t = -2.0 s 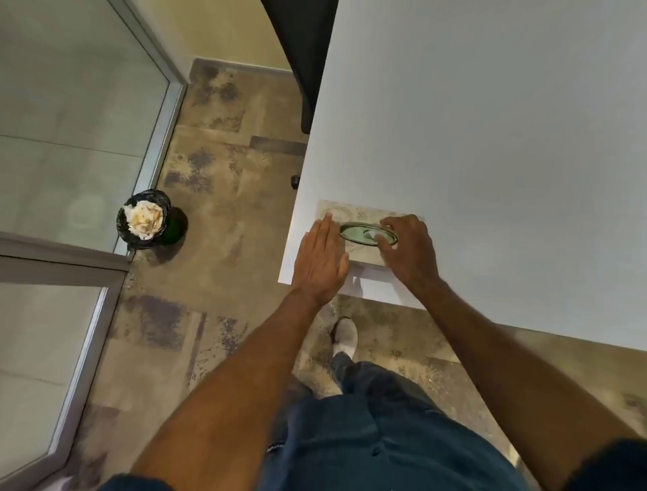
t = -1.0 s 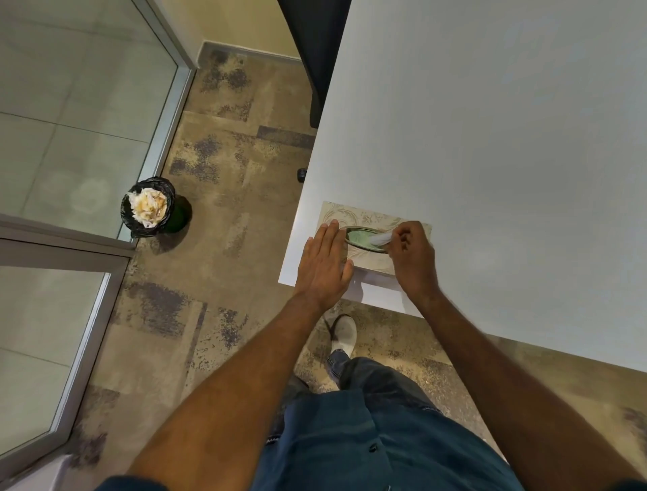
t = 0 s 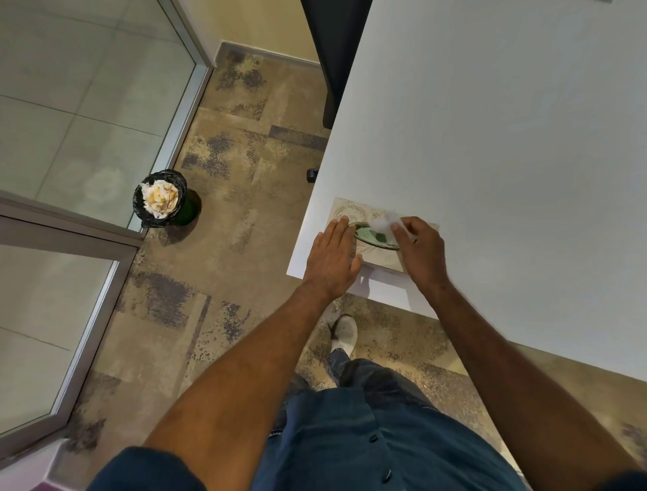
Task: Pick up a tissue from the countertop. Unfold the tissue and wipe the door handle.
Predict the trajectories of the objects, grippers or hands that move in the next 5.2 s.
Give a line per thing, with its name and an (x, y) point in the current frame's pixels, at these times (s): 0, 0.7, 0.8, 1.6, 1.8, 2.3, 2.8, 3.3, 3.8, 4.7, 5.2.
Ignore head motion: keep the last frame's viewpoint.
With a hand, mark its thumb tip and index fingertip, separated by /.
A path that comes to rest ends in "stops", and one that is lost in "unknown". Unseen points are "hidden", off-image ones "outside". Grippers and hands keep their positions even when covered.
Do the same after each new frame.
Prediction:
white paper tissue: (391, 227) (385, 233) (351, 240) outside outside outside outside outside outside outside outside
left hand: (358, 253)/(348, 223) (352, 238)/(356, 236) (334, 237)/(343, 238) outside outside outside outside outside outside outside outside
right hand: (397, 223)/(396, 226) (368, 233)/(378, 229) (339, 234)/(349, 229) outside outside outside outside outside outside outside outside

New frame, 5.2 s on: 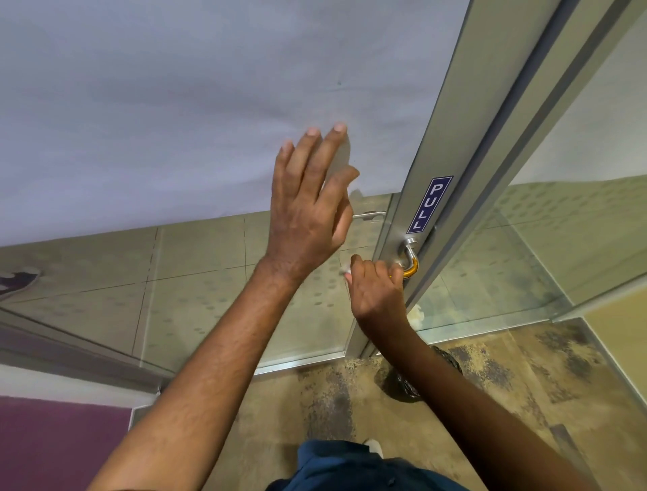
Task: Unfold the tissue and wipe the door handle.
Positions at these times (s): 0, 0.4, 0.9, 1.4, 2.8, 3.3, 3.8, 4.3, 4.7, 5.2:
white paper tissue: (349, 271) (346, 260) (356, 273) (351, 263) (365, 279) (348, 265) (358, 275) (372, 277) (354, 262) (378, 271)
left hand: (332, 194)/(343, 173) (333, 167)/(345, 136) stops
right hand: (352, 270)/(361, 264) (343, 259)/(358, 278) (363, 277)/(369, 277) (354, 264)/(362, 260) (361, 280)/(380, 272) (346, 265)/(356, 262) (356, 272)/(375, 267) (383, 282)/(381, 268) (358, 264)/(368, 266) (395, 287)/(389, 264)

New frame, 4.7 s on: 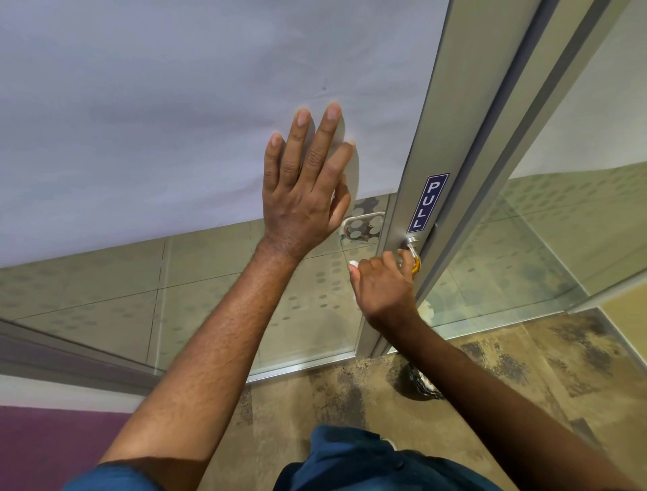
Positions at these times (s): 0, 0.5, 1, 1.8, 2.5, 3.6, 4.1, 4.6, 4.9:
white paper tissue: (355, 264) (380, 272) (392, 268) (403, 255) (399, 258) (409, 255) stops
right hand: (359, 267)/(370, 268) (398, 288)/(391, 265) (402, 268)/(401, 274) (413, 259)/(394, 263) (401, 251)/(398, 260) (415, 251)/(404, 257) (410, 255)/(409, 259) (408, 251)/(418, 253) (412, 253)/(404, 249)

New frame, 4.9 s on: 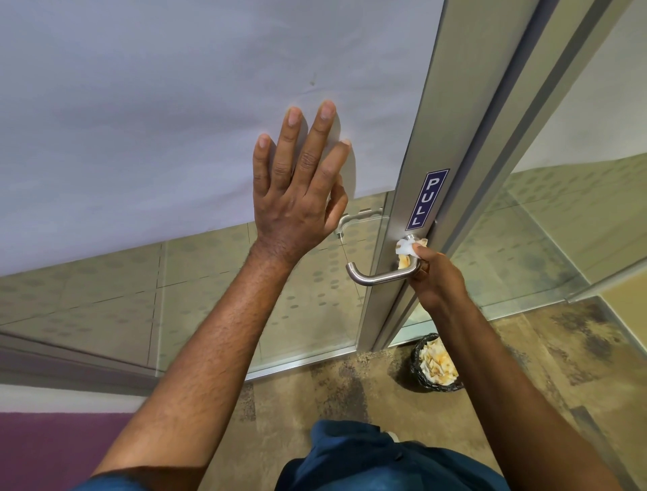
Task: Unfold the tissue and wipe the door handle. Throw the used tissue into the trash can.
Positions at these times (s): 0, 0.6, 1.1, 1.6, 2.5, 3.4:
white paper tissue: (408, 251) (405, 270) (393, 274) (394, 273) (507, 331) (504, 355)
left hand: (322, 170)/(328, 136) (322, 170)/(328, 137) (323, 169)/(327, 138) (324, 171)/(332, 140) (458, 267)/(470, 252) (464, 355)/(463, 343)
right hand: (411, 251)/(404, 246) (410, 280)/(412, 257) (387, 289)/(390, 270) (387, 290)/(385, 268) (519, 347)/(511, 328) (521, 368)/(514, 360)

